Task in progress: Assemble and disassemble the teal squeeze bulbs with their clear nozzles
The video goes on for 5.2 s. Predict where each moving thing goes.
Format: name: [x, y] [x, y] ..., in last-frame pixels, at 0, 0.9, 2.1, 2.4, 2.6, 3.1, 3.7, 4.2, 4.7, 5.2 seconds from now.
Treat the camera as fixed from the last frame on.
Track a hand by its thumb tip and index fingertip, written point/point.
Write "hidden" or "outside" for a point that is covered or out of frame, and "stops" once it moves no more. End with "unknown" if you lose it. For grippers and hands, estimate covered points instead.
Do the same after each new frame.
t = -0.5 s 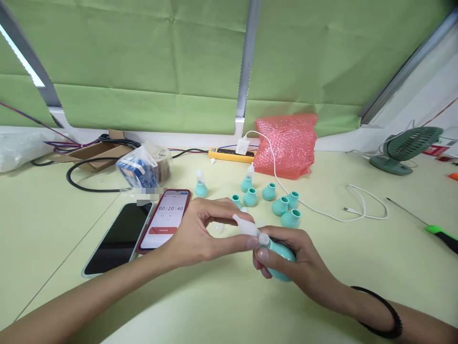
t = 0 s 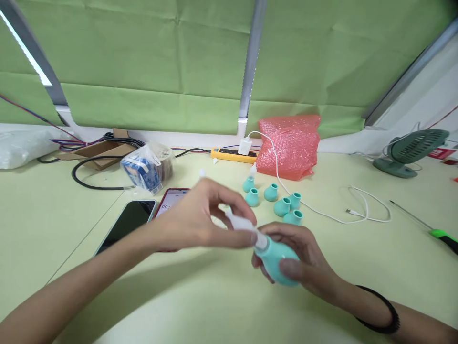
teal squeeze bulb with nozzle: [274, 258] [219, 182] stops
clear plastic connector tube: hidden hidden hidden hidden hidden [255, 248] [242, 245] [233, 233] [233, 237] [237, 240]
left hand: [256, 234]/[255, 230] [226, 167]/[220, 170] [223, 167]/[219, 163] [238, 194]/[240, 189] [233, 237]/[235, 234] [222, 231]/[226, 231] [245, 253]/[247, 252] [231, 237]/[234, 235] [231, 236]/[231, 234] [232, 240]/[236, 242]
right hand: [274, 263]/[259, 243] [284, 219]/[277, 234] [261, 229]/[254, 223] [266, 236]/[262, 234] [266, 238]/[261, 242] [256, 256]/[251, 243] [256, 255]/[249, 245] [239, 242]/[234, 228] [243, 239]/[236, 237] [245, 245]/[238, 239]

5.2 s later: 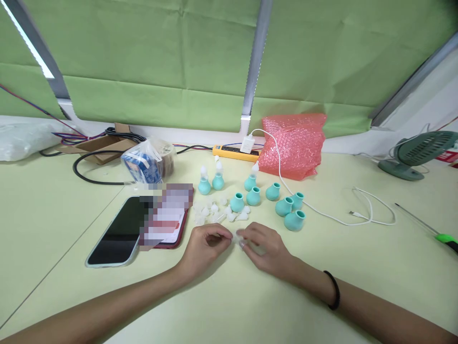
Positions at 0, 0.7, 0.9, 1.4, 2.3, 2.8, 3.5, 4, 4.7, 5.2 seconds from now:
clear plastic connector tube: [237, 239] [236, 230] [237, 233] [238, 244] [239, 248] [237, 248] [236, 250] [236, 250] [230, 248] [231, 248]
left hand: [232, 239]/[235, 241] [233, 241]/[236, 243] [233, 241]/[236, 242] [234, 243]/[239, 236] [236, 244]/[240, 246] [230, 241]/[239, 244] [229, 246]/[238, 249] [228, 254]/[234, 254] [230, 253]/[230, 250] [232, 252]/[232, 250]
right hand: [245, 244]/[238, 238] [244, 240]/[240, 226] [243, 239]/[236, 230] [240, 250]/[235, 247] [242, 254]/[239, 248] [239, 255]/[237, 251] [239, 254]/[237, 252] [238, 255]/[236, 250] stops

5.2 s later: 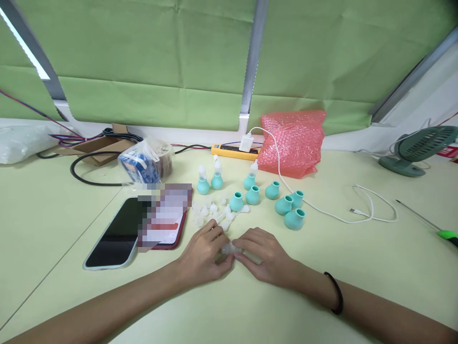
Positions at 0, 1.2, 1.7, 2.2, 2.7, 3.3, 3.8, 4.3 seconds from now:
teal squeeze bulb: [294, 219] [294, 219] [258, 244] [234, 257] [234, 254] [223, 254] [220, 250] [223, 254]
clear plastic connector tube: [230, 248] [237, 245] [234, 241] [238, 246] [250, 249] [247, 249] [242, 245] [244, 251]
left hand: [230, 253]/[230, 250] [230, 250]/[241, 245] [228, 251]/[232, 240] [236, 259]/[239, 238] [242, 267]/[245, 240] [241, 262]/[240, 244] [238, 255]/[237, 239] [239, 258]/[239, 243]
right hand: [238, 254]/[233, 248] [303, 215]/[302, 206] [274, 246]/[272, 243] [246, 267]/[241, 235] [254, 257]/[254, 253] [252, 259]/[262, 258] [245, 246]/[258, 259] [241, 243]/[259, 265]

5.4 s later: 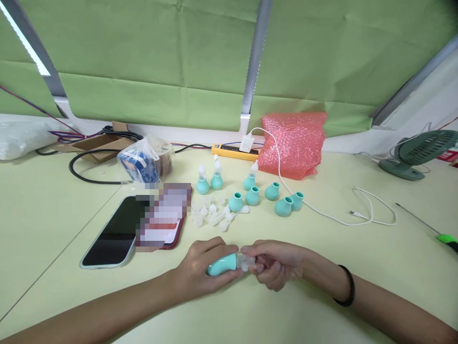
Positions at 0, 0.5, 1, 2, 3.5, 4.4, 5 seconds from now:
teal squeeze bulb: [223, 265] [225, 266] [221, 258] [212, 249] [233, 184] stops
clear plastic connector tube: [245, 262] [247, 262] [244, 254] [235, 243] hidden [236, 176] [236, 176]
translucent white nozzle tip: [245, 209] [245, 209] [248, 219] [246, 236] [237, 172] [237, 168] [237, 168]
clear plastic connector tube: [224, 225] [224, 225] [224, 225] [224, 225] [224, 225] [220, 234] [227, 237]
translucent white nozzle tip: [230, 217] [230, 217] [230, 217] [230, 217] [230, 217] [238, 217] [243, 216]
left hand: [241, 274]/[241, 252] [238, 269]/[241, 251] [236, 262]/[238, 246] [231, 252]/[231, 238] [225, 263]/[235, 262] [224, 265]/[227, 264] [226, 254]/[228, 234]
right hand: [240, 251]/[262, 270] [249, 222]/[249, 232] [248, 225]/[245, 218] [249, 237]/[257, 240] [233, 164]/[238, 165] [229, 241]/[217, 235] [244, 244]/[234, 240]

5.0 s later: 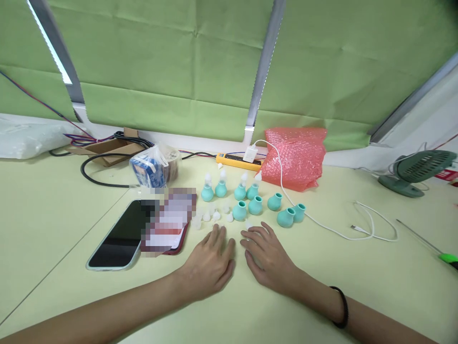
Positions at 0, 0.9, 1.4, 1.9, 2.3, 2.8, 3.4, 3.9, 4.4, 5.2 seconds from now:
clear plastic connector tube: [233, 244] [246, 249] [243, 258] [239, 248] [237, 250] [233, 243] [231, 243] [229, 243] [229, 247] [243, 267]
left hand: [232, 261]/[234, 241] [229, 260]/[238, 257] [228, 255]/[237, 258] [233, 264]/[244, 255] [229, 254]/[239, 246] [227, 243]/[235, 235] [228, 260]/[243, 249] [223, 248]/[231, 240] [228, 252]/[231, 243] [238, 271]/[245, 260]
right hand: [250, 252]/[240, 247] [277, 223]/[272, 223] [255, 257]/[250, 253] [256, 243]/[252, 238] [256, 241]/[251, 234] [255, 242]/[251, 236] [249, 262]/[237, 243] [249, 257]/[236, 238] [251, 259]/[239, 251] [252, 252]/[249, 257]

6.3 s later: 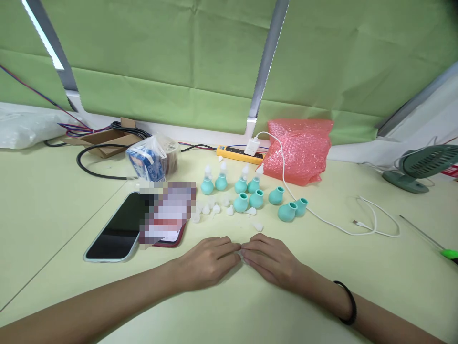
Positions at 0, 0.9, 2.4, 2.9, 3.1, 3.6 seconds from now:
left hand: [236, 261]/[237, 263] [238, 260]/[242, 255] [237, 259]/[243, 253] [238, 260]/[244, 254] stops

